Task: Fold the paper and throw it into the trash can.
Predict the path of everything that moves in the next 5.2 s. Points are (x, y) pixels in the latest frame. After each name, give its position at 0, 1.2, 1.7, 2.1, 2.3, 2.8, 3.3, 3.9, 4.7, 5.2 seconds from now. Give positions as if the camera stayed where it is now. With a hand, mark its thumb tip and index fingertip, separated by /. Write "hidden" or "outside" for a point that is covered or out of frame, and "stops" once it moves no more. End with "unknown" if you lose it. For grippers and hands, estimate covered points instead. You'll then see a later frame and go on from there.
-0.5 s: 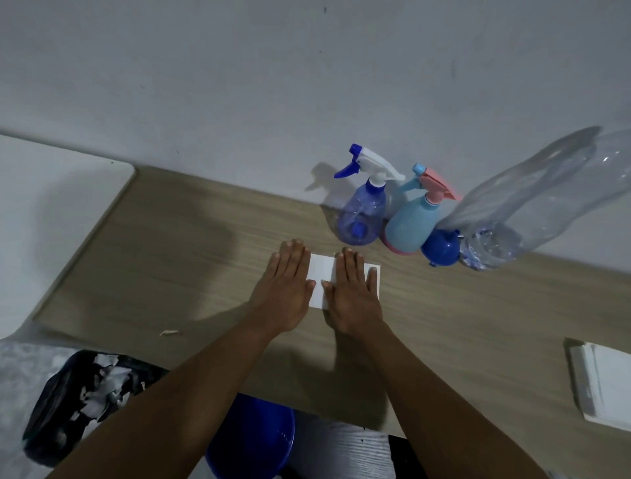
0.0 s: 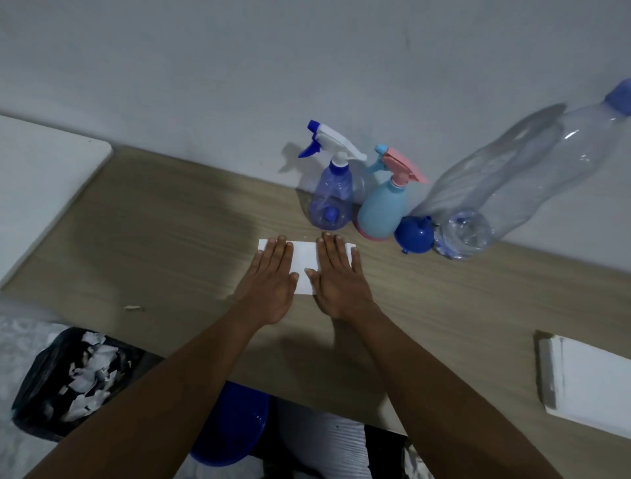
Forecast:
white paper towel: (306, 268) (475, 359) (472, 417) (415, 415) (364, 394) (310, 311) (338, 306) (355, 341) outside outside
left hand: (295, 273)/(285, 246) (470, 369)/(454, 326) (462, 422)/(448, 371) (400, 424)/(394, 372) (349, 405)/(346, 355) (295, 313)/(293, 276) (326, 312)/(322, 276) (301, 333)/(317, 324) outside outside
right hand: (311, 269)/(324, 239) (483, 371)/(496, 338) (486, 430)/(495, 388) (424, 428)/(437, 386) (370, 407)/(388, 370) (315, 317)/(334, 285) (346, 316)/(363, 285) (386, 368)/(378, 338) outside outside

